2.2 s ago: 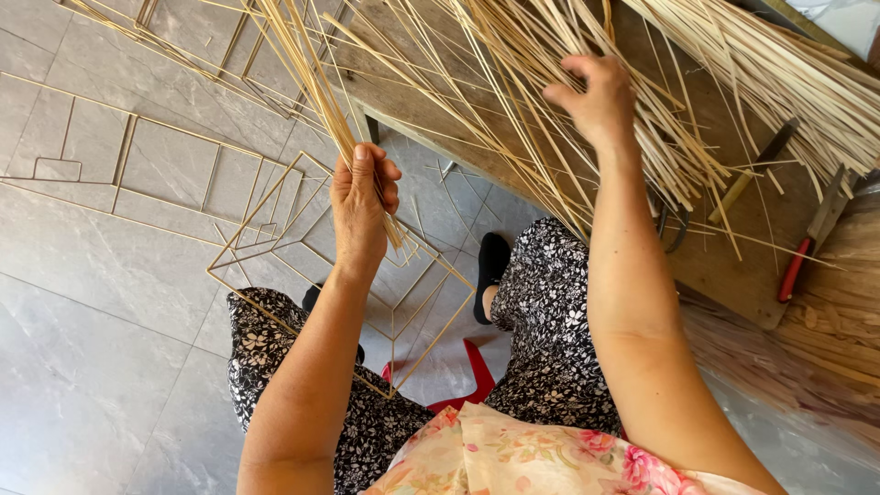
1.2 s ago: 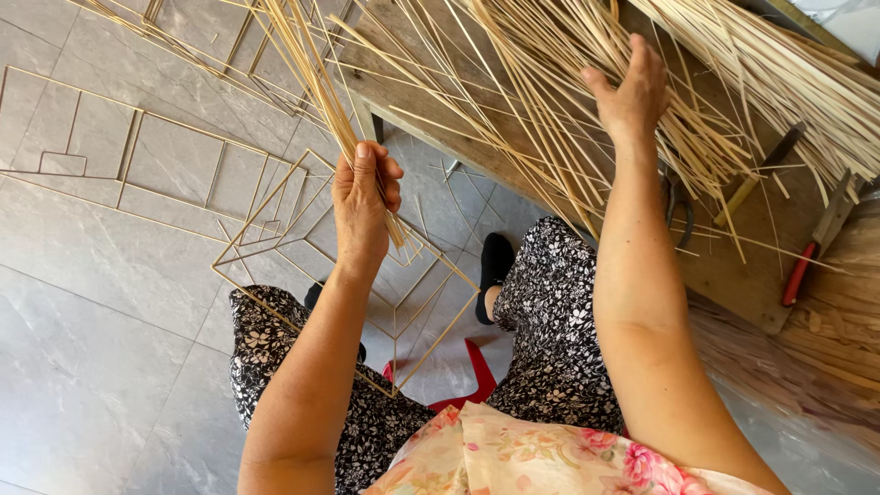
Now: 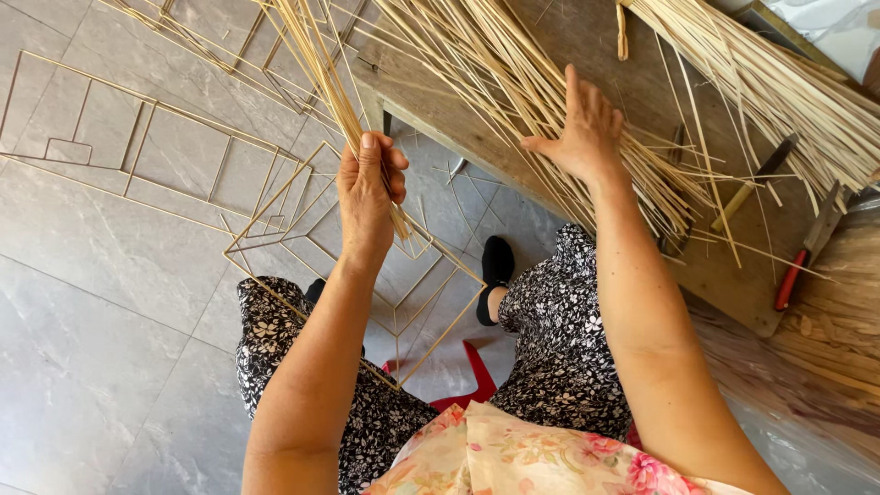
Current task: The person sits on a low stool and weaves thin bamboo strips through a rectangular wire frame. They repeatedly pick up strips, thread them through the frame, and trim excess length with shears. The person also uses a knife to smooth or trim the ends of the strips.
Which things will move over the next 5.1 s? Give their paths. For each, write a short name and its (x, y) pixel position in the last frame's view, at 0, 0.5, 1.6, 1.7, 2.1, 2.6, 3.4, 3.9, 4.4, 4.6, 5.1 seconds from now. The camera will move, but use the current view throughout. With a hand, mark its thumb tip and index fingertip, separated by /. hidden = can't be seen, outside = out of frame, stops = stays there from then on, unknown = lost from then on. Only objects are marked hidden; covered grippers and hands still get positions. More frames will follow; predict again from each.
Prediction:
slim bundle of bamboo strips: (330, 89) (323, 85) (326, 80) (319, 84) (313, 80) (307, 81) (307, 85) (307, 87) (307, 86) (309, 85) (352, 94)
loose bunch of bamboo strips: (543, 96) (507, 115) (690, 96) (705, 88) (708, 92) (555, 85) (556, 98) stops
single thin bamboo strip: hidden hidden hidden hidden hidden hidden hidden hidden (539, 111) (539, 111) (606, 68)
left hand: (365, 138)/(390, 147) (359, 136)/(385, 146) (362, 134)/(386, 143) (357, 133)/(381, 142) (351, 135)/(375, 144) (348, 134)/(373, 142) (349, 137)/(372, 146) (349, 138)/(372, 147) (348, 139)/(371, 148) (350, 137)/(373, 146) (380, 146)/(403, 154)
right hand: (518, 152)/(574, 66) (519, 149)/(537, 126) (654, 57)/(678, 9) (669, 48)/(682, 13) (663, 59)/(695, 3) (536, 113)/(545, 85) (592, 81)/(594, 78) (592, 82)/(612, 39) (532, 97)/(542, 101) (535, 95)/(544, 99) (626, 30)/(626, 23)

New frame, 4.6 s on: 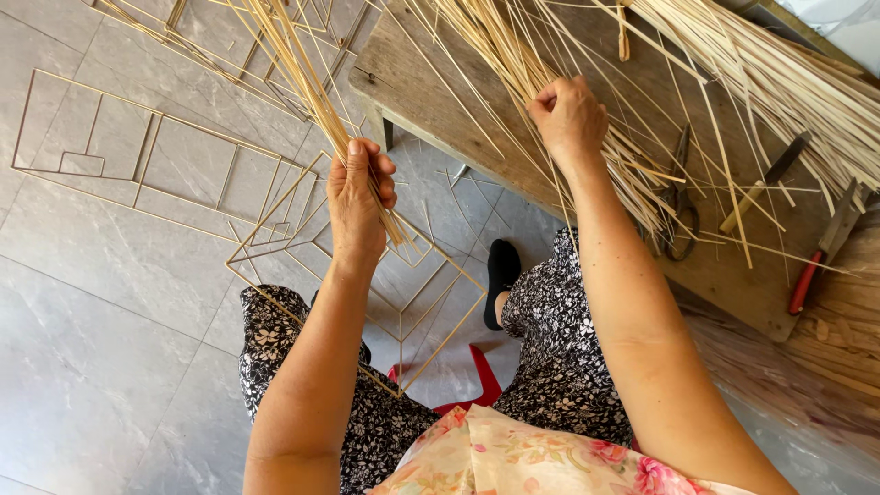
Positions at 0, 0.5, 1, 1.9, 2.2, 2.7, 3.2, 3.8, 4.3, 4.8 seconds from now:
slim bundle of bamboo strips: (314, 94) (354, 102) (378, 110) (328, 96) (327, 98) (328, 99) (326, 100) (330, 101) (324, 106) (318, 102)
loose bunch of bamboo strips: (536, 94) (536, 94) (536, 94) (536, 94) (550, 93) (597, 94) (600, 98) (610, 102) stops
single thin bamboo strip: (540, 117) (603, 73) (458, 76) (349, 64) (349, 66) (348, 67) (347, 68) (351, 70) hidden hidden
single thin bamboo strip: hidden hidden hidden hidden hidden hidden hidden (533, 68) (536, 57) (555, 50)
left hand: (352, 143)/(375, 152) (382, 152)/(404, 159) (407, 157)/(424, 160) (363, 146)/(388, 145) (362, 145)/(388, 145) (361, 147)/(387, 147) (360, 146)/(386, 146) (362, 146)/(388, 146) (357, 149)/(383, 150) (351, 146)/(378, 147)
right hand: (536, 102)/(545, 106) (621, 37)/(621, 29) (521, 83)/(518, 73) (598, 77)/(598, 56) (531, 114)/(547, 107) (578, 95)/(608, 69) (607, 91)/(606, 92) (535, 90)/(533, 86) (524, 75)/(530, 74) (564, 53)/(559, 46)

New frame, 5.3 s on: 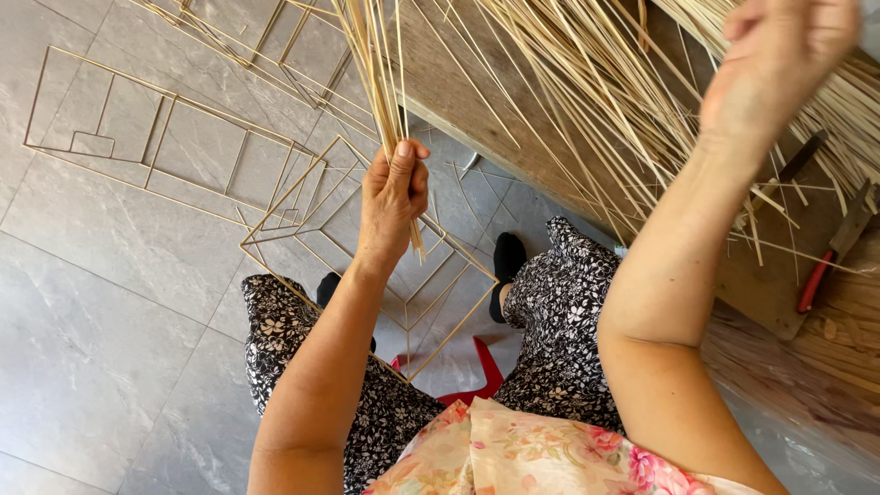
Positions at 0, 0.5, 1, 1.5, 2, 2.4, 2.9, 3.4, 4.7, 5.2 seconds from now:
slim bundle of bamboo strips: (381, 96) (379, 96) (369, 95) (405, 103) (448, 111) (478, 85) (640, 76) (564, 56) (509, 45) (319, 72)
single thin bamboo strip: hidden (540, 94) (641, 76) (580, 83) (508, 72) hidden hidden hidden hidden hidden
left hand: (402, 143)/(425, 156) (399, 142)/(421, 155) (391, 139)/(417, 151) (424, 153)/(441, 163) (455, 173)/(469, 187) (473, 170)/(479, 174) (577, 129)/(577, 112) (542, 104)/(544, 80) (535, 69)/(538, 93) (375, 105)/(406, 135)
right hand: outside/(756, 12) (540, 104)/(552, 100) (663, 18)/(659, 26) (609, 31)/(606, 36) (504, 62)/(504, 71) (448, 114)/(427, 102) (601, 57)/(578, 75) (546, 49)/(528, 72) (578, 68)/(574, 52) (602, 89)/(604, 90)

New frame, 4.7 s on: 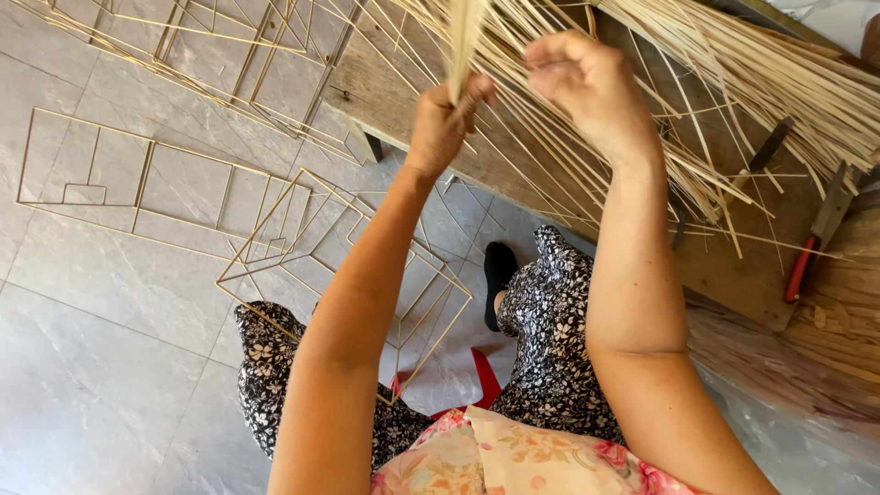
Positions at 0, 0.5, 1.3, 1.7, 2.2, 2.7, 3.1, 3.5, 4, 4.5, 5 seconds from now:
slim bundle of bamboo strips: (461, 58) (257, 110) (265, 117) (259, 114) (255, 112) (250, 115) (246, 114) (248, 112) (248, 110) (253, 107) (334, 110)
loose bunch of bamboo strips: (598, 89) (598, 89) (598, 89) (598, 89) (579, 94) (583, 88) (591, 94) stops
single thin bamboo strip: hidden hidden hidden hidden hidden hidden hidden (582, 63) (578, 57) (659, 54) (581, 62)
left hand: (489, 80)/(496, 103) (320, 137)/(358, 163) (321, 151)/(357, 174) (320, 150)/(356, 171) (315, 146)/(351, 168) (312, 146)/(348, 168) (308, 148)/(346, 168) (309, 146)/(346, 168) (309, 143)/(346, 166) (312, 141)/(349, 164) (377, 155)/(403, 176)
right hand: (531, 78)/(526, 62) (566, 89)/(569, 90) (507, 132)/(512, 128) (490, 123)/(499, 123) (565, 97)/(557, 92) (557, 76)/(564, 82) (583, 73)/(583, 67) (583, 71)/(579, 65) (578, 61)/(578, 59) outside/(692, 2) (591, 37)/(584, 39)

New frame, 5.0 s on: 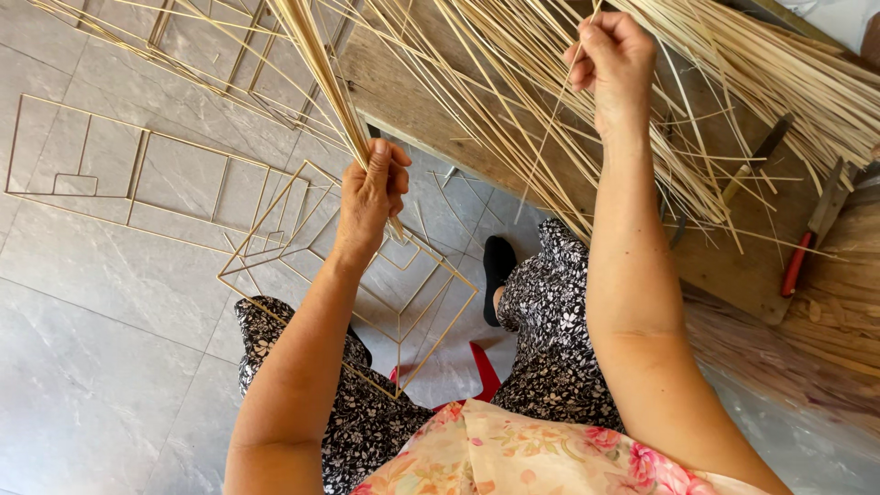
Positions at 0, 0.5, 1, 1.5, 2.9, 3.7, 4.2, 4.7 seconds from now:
slim bundle of bamboo strips: (337, 99) (323, 92) (431, 111) (425, 145) (242, 271) (321, 268) (338, 273) (377, 277)
black-handled metal shears: (665, 193) (665, 193) (665, 193) (665, 193) (665, 193) (657, 193) (721, 273) hidden
single thin bamboo strip: (577, 52) (564, 18) hidden hidden hidden hidden hidden hidden
left hand: (379, 142)/(405, 164) (361, 132)/(388, 155) (443, 190)/(453, 216) (399, 306)/(414, 328) (241, 326)/(266, 331) (309, 322)/(327, 330) (327, 322)/(346, 322) (343, 337)/(364, 340)
right hand: (586, 27)/(580, 30) (559, 37)/(562, 19) (398, 131)/(382, 122) (406, 136)/(409, 172) (638, 175)/(633, 174) (614, 177)/(632, 157) (679, 253)/(703, 221) (560, 284)/(553, 220)

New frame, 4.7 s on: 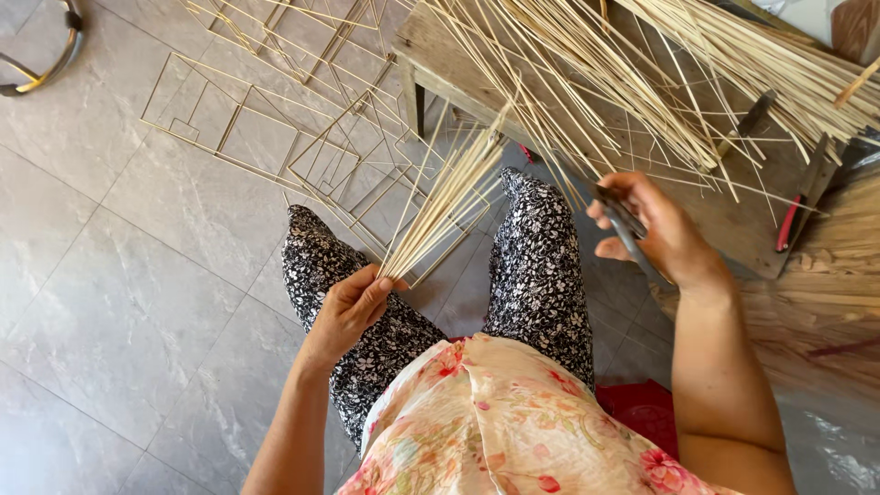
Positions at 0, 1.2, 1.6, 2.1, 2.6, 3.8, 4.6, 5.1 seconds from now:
slim bundle of bamboo strips: (424, 231) (400, 219) (401, 209) (425, 209) (371, 213) (331, 222) (342, 243) (427, 228)
black-handled metal shears: (616, 217) (599, 162) (657, 208) (485, 182) (529, 137) (499, 223) (487, 199) (518, 198)
single thin bamboo strip: hidden hidden hidden (464, 211) (462, 201) (425, 203) (404, 227) (468, 226)
left hand: (386, 282)/(405, 291) (370, 273)/(391, 286) (374, 259)/(392, 272) (399, 263)/(411, 273) (357, 268)/(369, 279) (349, 262)/(358, 267) (350, 280)/(362, 287) (430, 262)/(439, 269)
right hand: (601, 250)/(599, 187) (605, 187)/(603, 169) (653, 220)/(654, 207) (492, 204)/(505, 164) (544, 125)/(567, 100) (512, 238)/(506, 211) (506, 214)/(505, 203) (466, 231)/(473, 202)

